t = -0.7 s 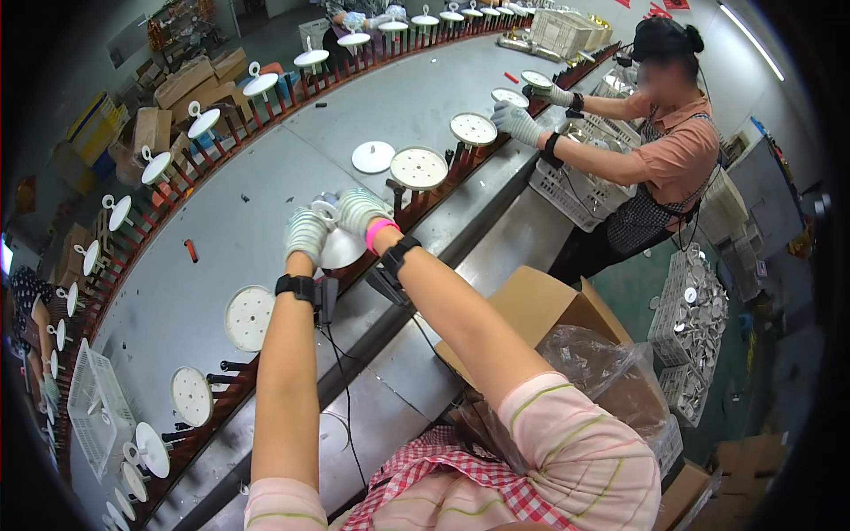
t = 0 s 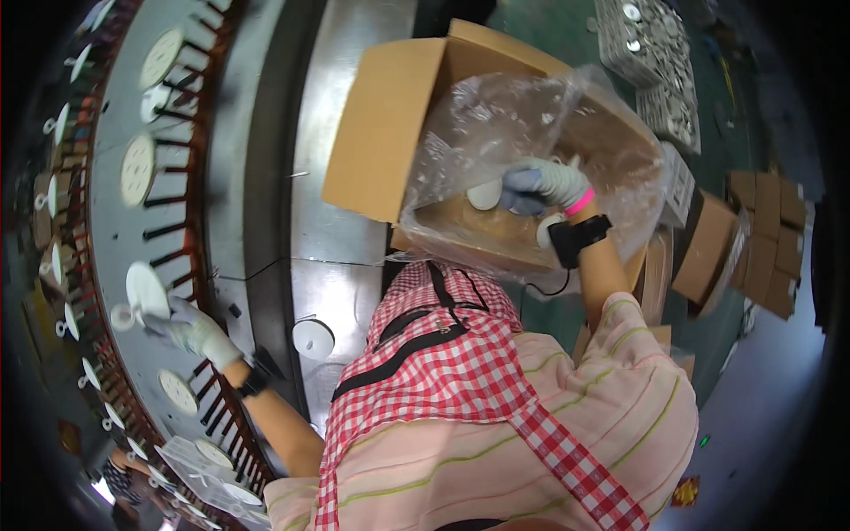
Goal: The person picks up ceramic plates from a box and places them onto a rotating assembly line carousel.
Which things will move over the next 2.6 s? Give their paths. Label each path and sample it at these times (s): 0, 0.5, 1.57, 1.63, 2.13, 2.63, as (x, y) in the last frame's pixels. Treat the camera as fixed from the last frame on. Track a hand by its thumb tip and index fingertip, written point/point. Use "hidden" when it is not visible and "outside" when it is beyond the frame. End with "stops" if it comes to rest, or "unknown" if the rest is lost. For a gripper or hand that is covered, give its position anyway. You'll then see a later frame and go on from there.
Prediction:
white disc with ring handle: (145, 295) (223, 393) stops
plain white round plate: (485, 194) (504, 211) (243, 41) (231, 35) (205, 86) (211, 158)
left hand: (169, 293)/(141, 310) (351, 280)/(344, 266) (316, 202)/(284, 186) (313, 192)/(284, 176) (220, 135)/(211, 134) (218, 221)/(209, 216)
right hand: (508, 176)/(508, 198) (512, 200)/(515, 201) (229, 26)/(233, 10) (210, 22)/(221, 4) (177, 78)/(190, 89) (181, 144)/(181, 154)

